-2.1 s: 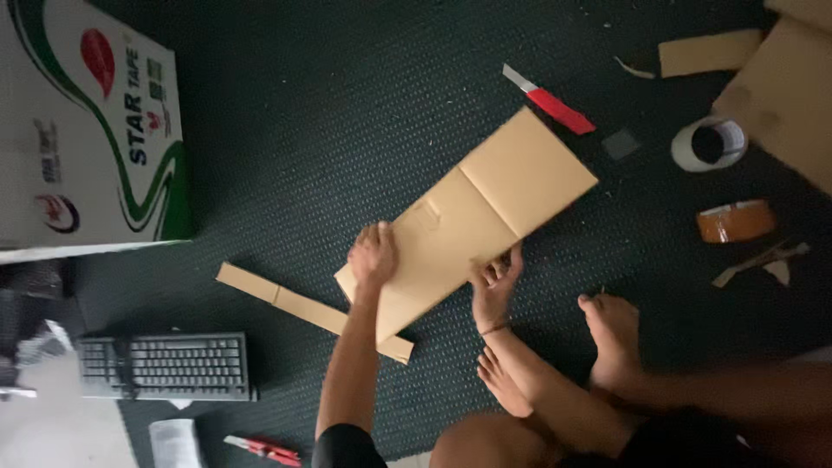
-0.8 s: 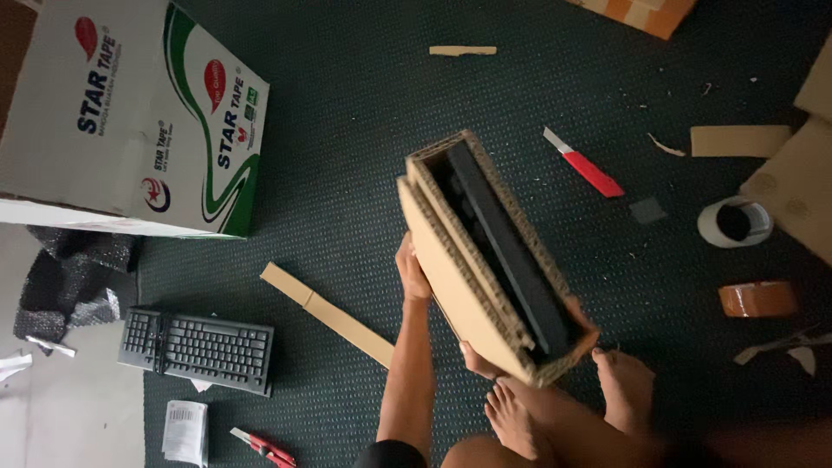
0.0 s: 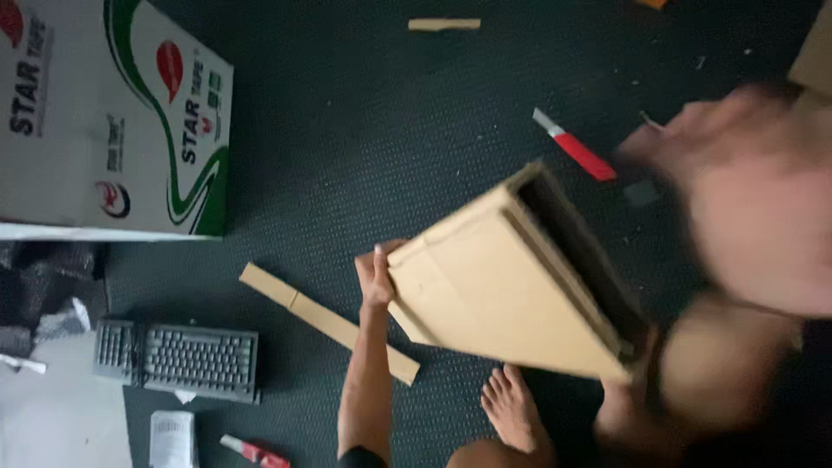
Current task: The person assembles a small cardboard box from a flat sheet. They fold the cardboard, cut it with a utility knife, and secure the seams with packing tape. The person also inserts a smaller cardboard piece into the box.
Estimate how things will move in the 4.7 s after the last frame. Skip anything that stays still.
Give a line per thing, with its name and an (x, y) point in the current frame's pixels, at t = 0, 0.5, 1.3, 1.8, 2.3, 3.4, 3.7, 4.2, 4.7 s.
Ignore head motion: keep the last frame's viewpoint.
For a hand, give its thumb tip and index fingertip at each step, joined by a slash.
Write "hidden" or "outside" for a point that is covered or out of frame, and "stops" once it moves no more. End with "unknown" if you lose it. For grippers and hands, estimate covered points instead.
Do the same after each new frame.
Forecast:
long brown cardboard box: (514, 279) (522, 297) (536, 264) (499, 265) (508, 268) (494, 273) (492, 269) stops
orange packing tape roll: (746, 281) (746, 281) (746, 281) (746, 281) (746, 281) (746, 281) (746, 281) (727, 281) (656, 250)
left hand: (380, 246)/(403, 246) (400, 238)/(427, 239) (396, 229)/(418, 232) (446, 225)/(436, 245) (442, 235)/(439, 252) (450, 264)/(435, 247) stops
right hand: (668, 152)/(688, 115) (490, 161)/(439, 168) (611, 151)/(595, 114) (588, 226)/(615, 204) (490, 228)/(507, 228) (471, 253)/(463, 239) (576, 294)/(579, 281) (714, 316)/(705, 275) (668, 284)/(678, 242)

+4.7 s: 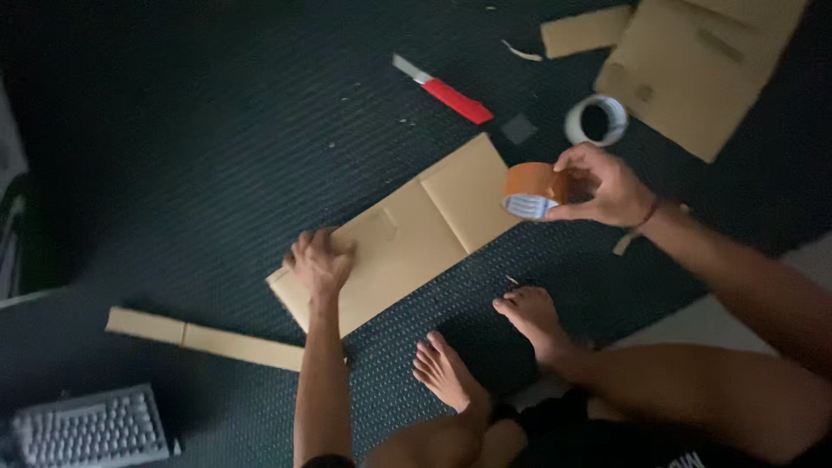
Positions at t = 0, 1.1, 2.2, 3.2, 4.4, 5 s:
long brown cardboard box: (394, 241) (411, 239) (418, 245) (414, 244) stops
orange packing tape roll: (536, 190) (356, 212) (360, 240) (356, 240) (358, 233) (362, 220)
left hand: (352, 245)/(333, 229) (372, 248)/(366, 217) (381, 241)/(379, 227) (384, 239)/(378, 222) (385, 244)/(378, 223) (379, 242)/(361, 218)
right hand: (556, 217)/(557, 173) (380, 211)/(369, 182) (367, 226)/(358, 215) (378, 214)/(378, 207) (379, 210)/(356, 191) (387, 176)/(385, 167)

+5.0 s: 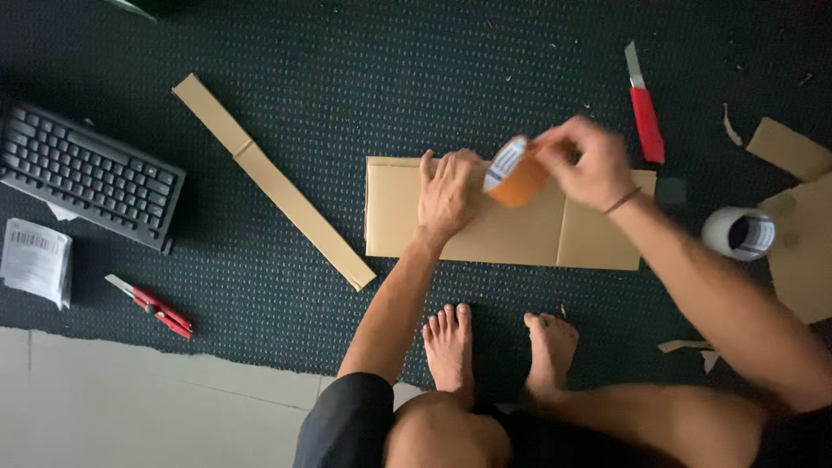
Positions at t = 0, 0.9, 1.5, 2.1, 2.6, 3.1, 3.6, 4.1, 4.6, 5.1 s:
long brown cardboard box: (507, 218) (510, 215) (505, 209) (507, 206) (507, 202) (508, 204) (510, 216) stops
orange packing tape roll: (516, 172) (518, 204) (526, 201) (525, 208) (524, 208) (522, 201) (519, 199) (514, 195) (497, 290) (487, 294)
left hand: (475, 197)/(481, 165) (491, 224)/(499, 207) (492, 234)/(506, 217) (491, 240)/(502, 229) (495, 230)/(503, 221) (493, 232)/(502, 222) (478, 238)/(495, 225) (490, 178)/(481, 156) (488, 174)/(478, 171) (487, 171)/(477, 167)
right hand: (548, 148)/(551, 138) (507, 165)/(503, 161) (512, 163)/(507, 159) (513, 168)/(510, 164) (509, 170)/(506, 167) (519, 160)/(511, 157) (536, 160)/(535, 162) (524, 176)/(519, 189) (513, 270)/(496, 277) (503, 276)/(484, 291)

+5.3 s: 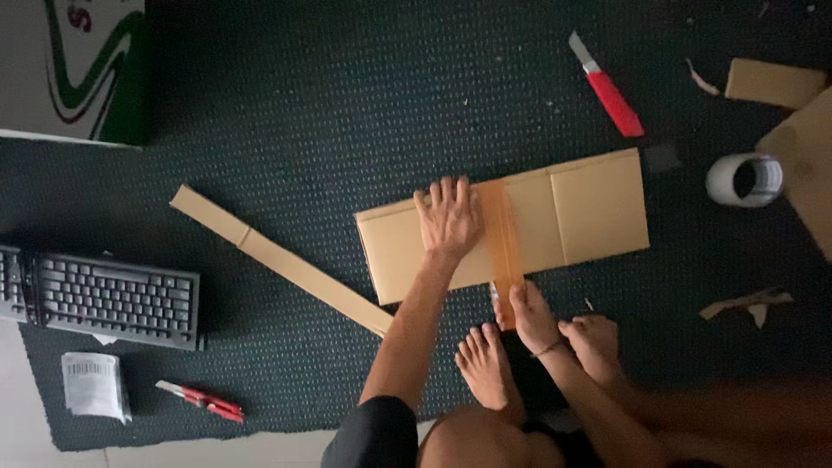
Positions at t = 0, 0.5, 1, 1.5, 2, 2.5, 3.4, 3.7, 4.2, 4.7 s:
long brown cardboard box: (504, 229) (506, 225) (516, 209) (518, 202) (529, 200) (514, 239) (515, 201) (512, 194) (520, 226) (500, 218)
orange packing tape roll: (507, 306) (505, 304) (515, 297) (517, 289) (512, 256) (514, 242) (525, 285) (510, 259) (523, 271) (491, 202)
left hand: (472, 195)/(462, 183) (481, 280)/(471, 215) (458, 282)/(458, 191) (454, 264)/(457, 186) (450, 239)/(471, 192) (445, 219)/(441, 184) (479, 259)/(456, 187) (466, 238)/(455, 199) (464, 214)/(461, 212) (475, 282)/(456, 200)
right hand: (517, 284)/(501, 295) (518, 283)/(499, 286) (528, 274)/(509, 288) (521, 265)/(508, 279) (518, 231)/(499, 242) (513, 218)/(502, 230) (530, 260)/(520, 277) (512, 236)/(503, 242) (519, 250)/(509, 244) (489, 166)/(474, 186)

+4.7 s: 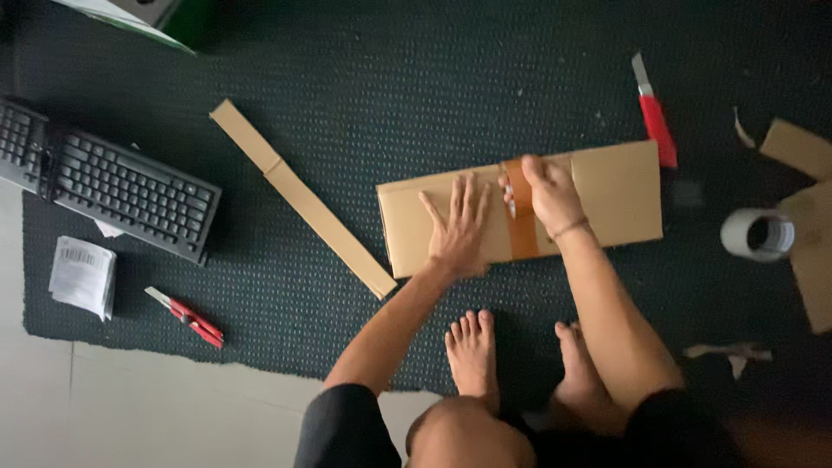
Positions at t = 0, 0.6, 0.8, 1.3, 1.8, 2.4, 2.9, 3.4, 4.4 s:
long brown cardboard box: (523, 212) (528, 186) (525, 192) (523, 210) (532, 196) (542, 198) (519, 167) (518, 158) (518, 158)
orange packing tape roll: (520, 192) (535, 274) (529, 281) (525, 295) (523, 277) (530, 284) (491, 250) (490, 252) (508, 251)
large red utility knife: (654, 113) (654, 113) (654, 113) (654, 113) (654, 113) (654, 113) (654, 113) (679, 92) (573, 215)
left hand: (481, 269)/(486, 184) (483, 250)/(480, 161) (485, 260)/(484, 168) (532, 287)/(505, 281) (528, 265)/(511, 247) (525, 251)/(532, 250) (494, 218)/(500, 217) (490, 212)/(501, 221) (494, 225)/(503, 222)
right hand: (528, 157)/(508, 174) (549, 246)/(534, 259) (544, 262)/(529, 269) (520, 224)/(531, 183) (509, 231)/(503, 201) (537, 231)/(524, 202) (700, 119)/(698, 104) (677, 104)/(656, 121) (596, 218)/(604, 224)

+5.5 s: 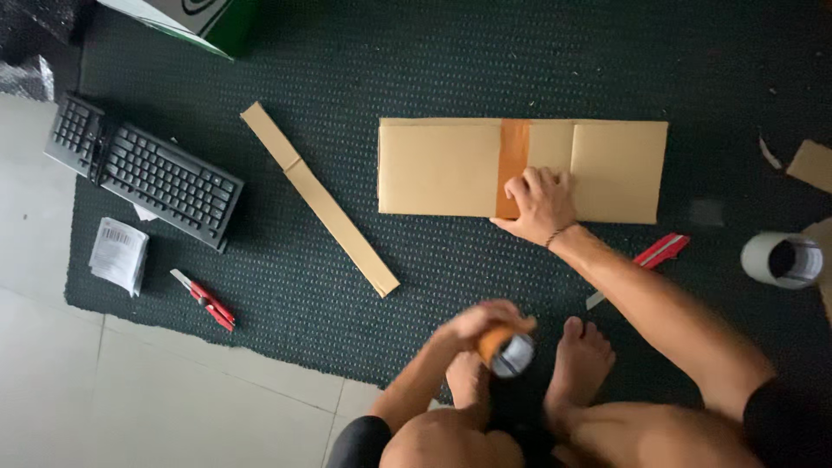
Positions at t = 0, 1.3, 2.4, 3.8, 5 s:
long brown cardboard box: (523, 169) (623, 198) (517, 158) (630, 301) (584, 214)
orange packing tape roll: (506, 350) (468, 288) (554, 281) (744, 183) outside
left hand: (514, 315)/(520, 314) (476, 265)/(473, 263) (540, 274)/(548, 271) (544, 331)/(504, 222) (511, 272)/(450, 197)
right hand: (498, 224)/(514, 195) (609, 265)/(765, 166) (564, 285)/(595, 200) (740, 164)/(747, 160) (585, 256)/(624, 208)

